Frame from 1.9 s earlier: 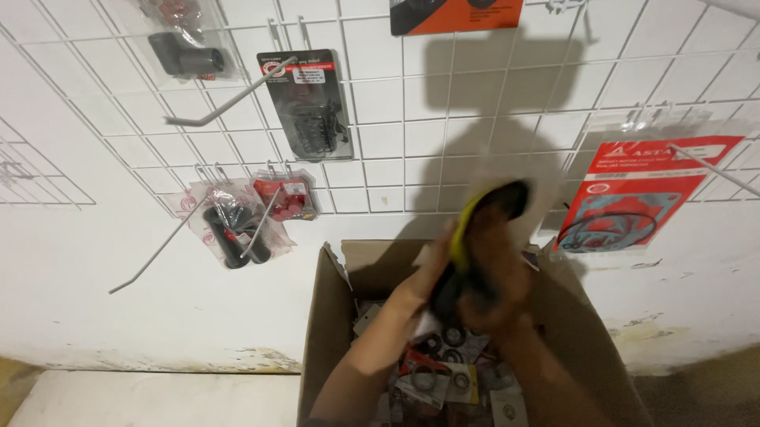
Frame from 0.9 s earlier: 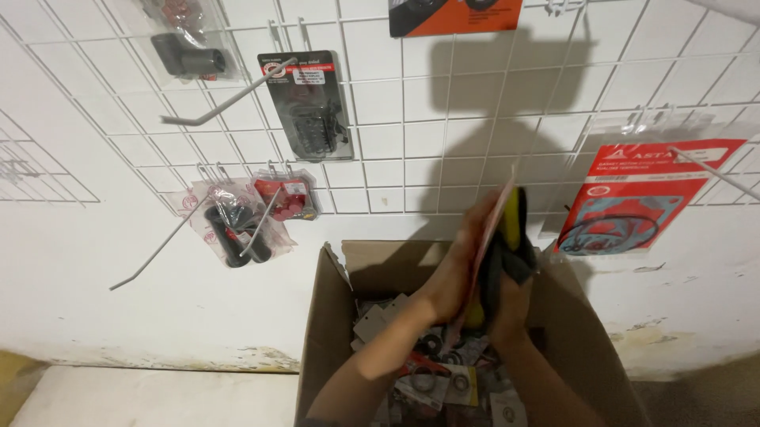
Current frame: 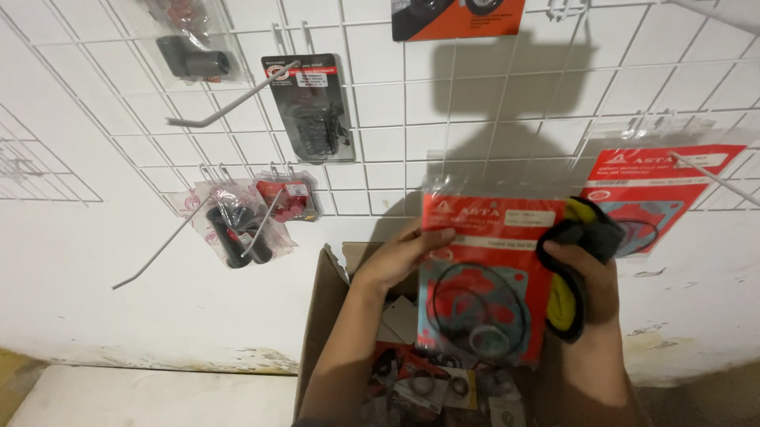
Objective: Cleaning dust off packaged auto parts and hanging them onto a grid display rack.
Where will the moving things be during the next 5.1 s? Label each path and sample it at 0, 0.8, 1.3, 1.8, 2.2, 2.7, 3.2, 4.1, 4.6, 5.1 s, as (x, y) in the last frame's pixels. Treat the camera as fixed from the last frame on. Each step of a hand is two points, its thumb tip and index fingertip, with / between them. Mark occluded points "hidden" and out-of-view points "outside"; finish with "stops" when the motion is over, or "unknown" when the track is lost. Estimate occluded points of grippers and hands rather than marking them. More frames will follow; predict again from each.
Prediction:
red ASTA gasket package: (484, 273) (486, 264) (483, 273) (488, 268) (485, 268) (465, 245) (451, 231) (440, 224) (440, 222) (484, 190)
yellow and dark gray cleaning cloth: (577, 255) (493, 250) (503, 250) (521, 243) (518, 243) (457, 254) (468, 254) (456, 282) (527, 267) (558, 255)
left hand: (447, 232)/(456, 227) (440, 193)/(487, 200) (434, 206)/(485, 214) (454, 202)/(496, 211) (468, 213)/(489, 217) (391, 185)/(451, 192) (374, 196)/(419, 199) (356, 191)/(399, 185) (365, 198)/(396, 186) (433, 226)/(446, 202)
right hand: (538, 239)/(564, 226) (464, 273)/(487, 225) (478, 266)/(493, 216) (494, 260)/(513, 210) (494, 255)/(511, 204) (448, 298)/(437, 244) (479, 305)/(451, 255) (473, 336)/(434, 286) (492, 263)/(512, 233) (534, 247)/(554, 219)

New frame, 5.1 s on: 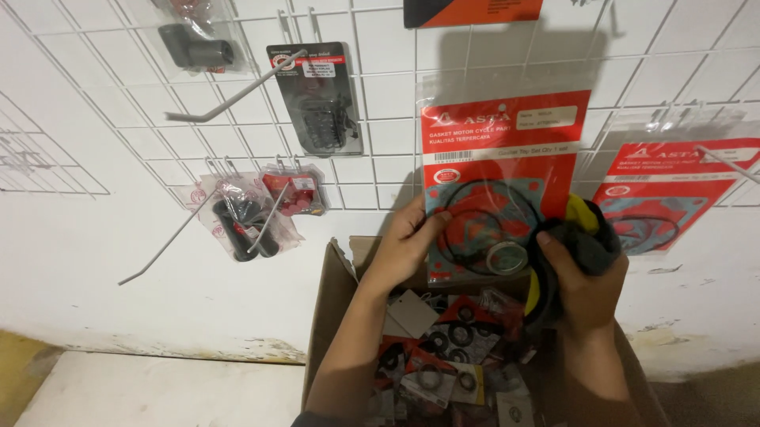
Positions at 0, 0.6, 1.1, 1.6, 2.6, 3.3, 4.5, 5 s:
red ASTA gasket package: (496, 184) (497, 187) (494, 188) (479, 183) (459, 175) (457, 177) (495, 230) (513, 249)
yellow and dark gray cleaning cloth: (572, 251) (570, 251) (567, 247) (470, 248) (563, 238) (566, 247) (510, 247) (487, 235)
left hand: (443, 220)/(458, 196) (443, 222)/(459, 201) (447, 224)/(462, 203) (438, 206)/(460, 201) (402, 189)/(456, 182) (401, 192)/(452, 191) (475, 246)/(499, 221) (446, 213)/(481, 212)
right hand: (548, 242)/(569, 214) (544, 241)/(559, 220) (538, 238)/(555, 217) (456, 268)/(463, 237) (550, 210)/(557, 223) (547, 229)/(557, 223) (491, 274)/(516, 231) (461, 251)/(476, 214)

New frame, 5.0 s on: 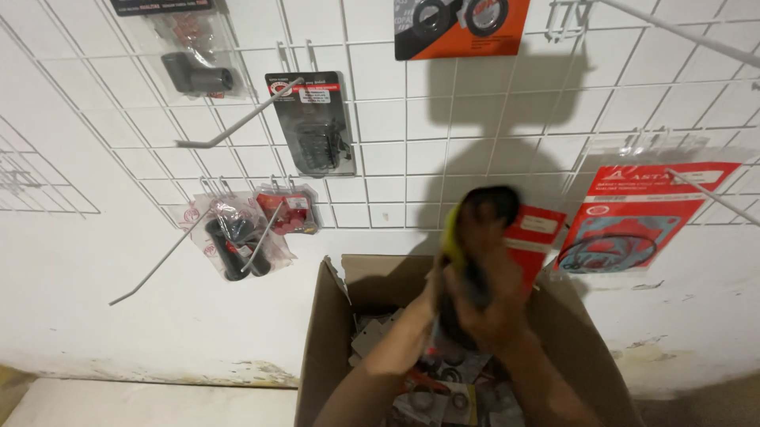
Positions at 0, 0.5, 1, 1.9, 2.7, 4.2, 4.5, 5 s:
red ASTA gasket package: (499, 267) (494, 274) (503, 272) (462, 246) (458, 247) (472, 263) (462, 246) (490, 247)
yellow and dark gray cleaning cloth: (473, 255) (517, 255) (504, 253) (467, 262) (487, 253) (503, 252) (469, 281) (563, 278)
left hand: (433, 232)/(467, 231) (444, 243)/(482, 241) (468, 255)/(495, 241) (404, 216)/(441, 209) (411, 237)/(433, 215) (467, 236)/(491, 210) (454, 238)/(467, 193) (454, 225)/(431, 183)
right hand: (448, 270)/(462, 234) (484, 273)/(512, 247) (482, 269)/(499, 239) (446, 278)/(456, 247) (467, 254)/(488, 223) (486, 257)/(501, 229) (435, 306)/(459, 264) (512, 257)/(535, 226)

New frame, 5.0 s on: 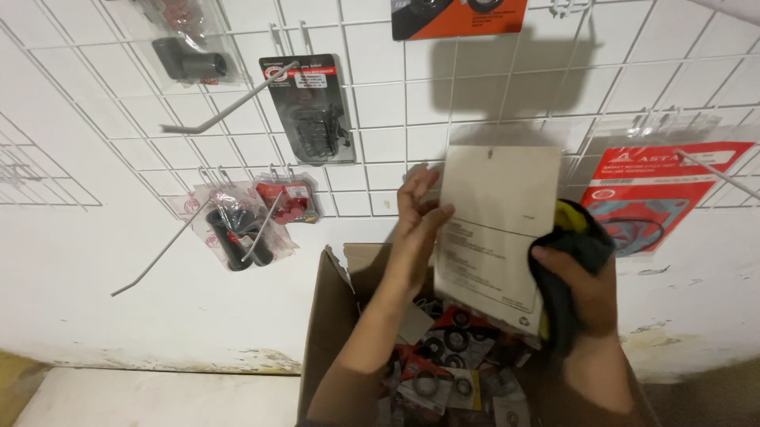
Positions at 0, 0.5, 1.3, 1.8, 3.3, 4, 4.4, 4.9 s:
red ASTA gasket package: (495, 231) (462, 221) (490, 244) (506, 242) (494, 259) (481, 226) (459, 216) (460, 213)
yellow and dark gray cleaning cloth: (570, 261) (601, 233) (518, 244) (493, 255) (539, 240) (468, 252) (444, 263) (481, 264)
left hand: (459, 210)/(435, 167) (425, 218)/(439, 210) (465, 237)/(498, 232) (455, 232)/(500, 228) (460, 226)/(497, 220) (424, 207)/(459, 209) (392, 201)/(397, 200) (388, 204)/(427, 189)
right hand: (518, 241)/(542, 209) (582, 236)/(607, 201) (484, 271)/(500, 242) (467, 284)/(475, 252) (517, 252)/(541, 216) (447, 282)/(452, 244) (428, 294)/(426, 253) (453, 281)/(472, 253)

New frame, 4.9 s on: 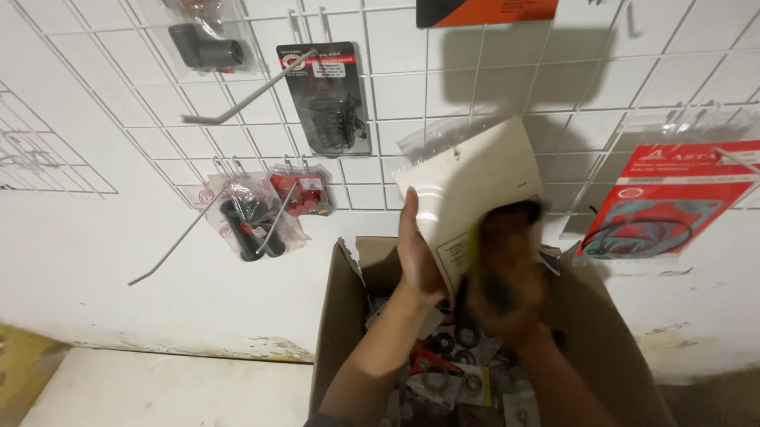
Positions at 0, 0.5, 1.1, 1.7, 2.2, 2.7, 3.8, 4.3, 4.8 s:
red ASTA gasket package: (477, 208) (486, 200) (486, 193) (490, 217) (513, 237) (524, 255) (505, 244) (491, 275) (490, 246)
yellow and dark gray cleaning cloth: (496, 261) (557, 259) (554, 233) (506, 241) (521, 244) (506, 263) (531, 265) (596, 248) (477, 251)
left hand: (404, 197)/(444, 182) (434, 251)/(450, 243) (433, 211)/(484, 197) (436, 251)/(469, 241) (445, 260)/(481, 256) (467, 245)/(492, 242) (503, 236)/(510, 191) (443, 210)/(465, 214) (441, 207)/(485, 182)
right hand: (467, 277)/(488, 249) (538, 234)/(572, 215) (521, 234)/(559, 196) (476, 259)/(508, 215) (485, 261)/(520, 225) (476, 285)/(504, 252) (509, 267)/(535, 242) (583, 244)/(607, 216) (463, 289)/(464, 245)

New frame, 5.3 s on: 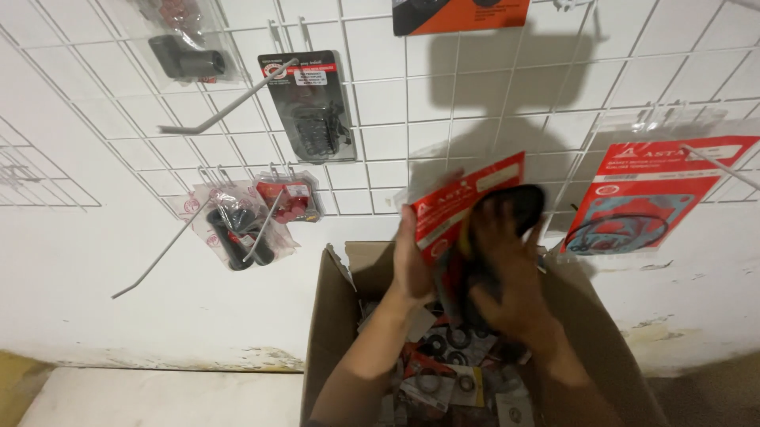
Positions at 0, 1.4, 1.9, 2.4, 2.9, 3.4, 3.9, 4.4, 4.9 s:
red ASTA gasket package: (473, 243) (450, 225) (476, 244) (489, 254) (500, 260) (507, 265) (482, 254) (490, 265) (499, 267)
yellow and dark gray cleaning cloth: (496, 247) (497, 240) (508, 244) (495, 251) (496, 253) (492, 257) (517, 246) (533, 238) (503, 256)
left hand: (397, 186)/(454, 171) (370, 193)/(423, 165) (413, 208)/(458, 200) (433, 215)/(475, 207) (441, 220)/(486, 225) (450, 230)/(471, 215) (415, 209)/(474, 195) (443, 216)/(490, 203) (452, 224)/(474, 237)
right hand: (464, 292)/(470, 225) (467, 281)/(470, 214) (473, 283)/(481, 210) (468, 289)/(474, 216) (466, 294)/(471, 222) (465, 305)/(465, 232) (486, 282)/(492, 213) (502, 269)/(520, 199) (485, 284)/(495, 217)

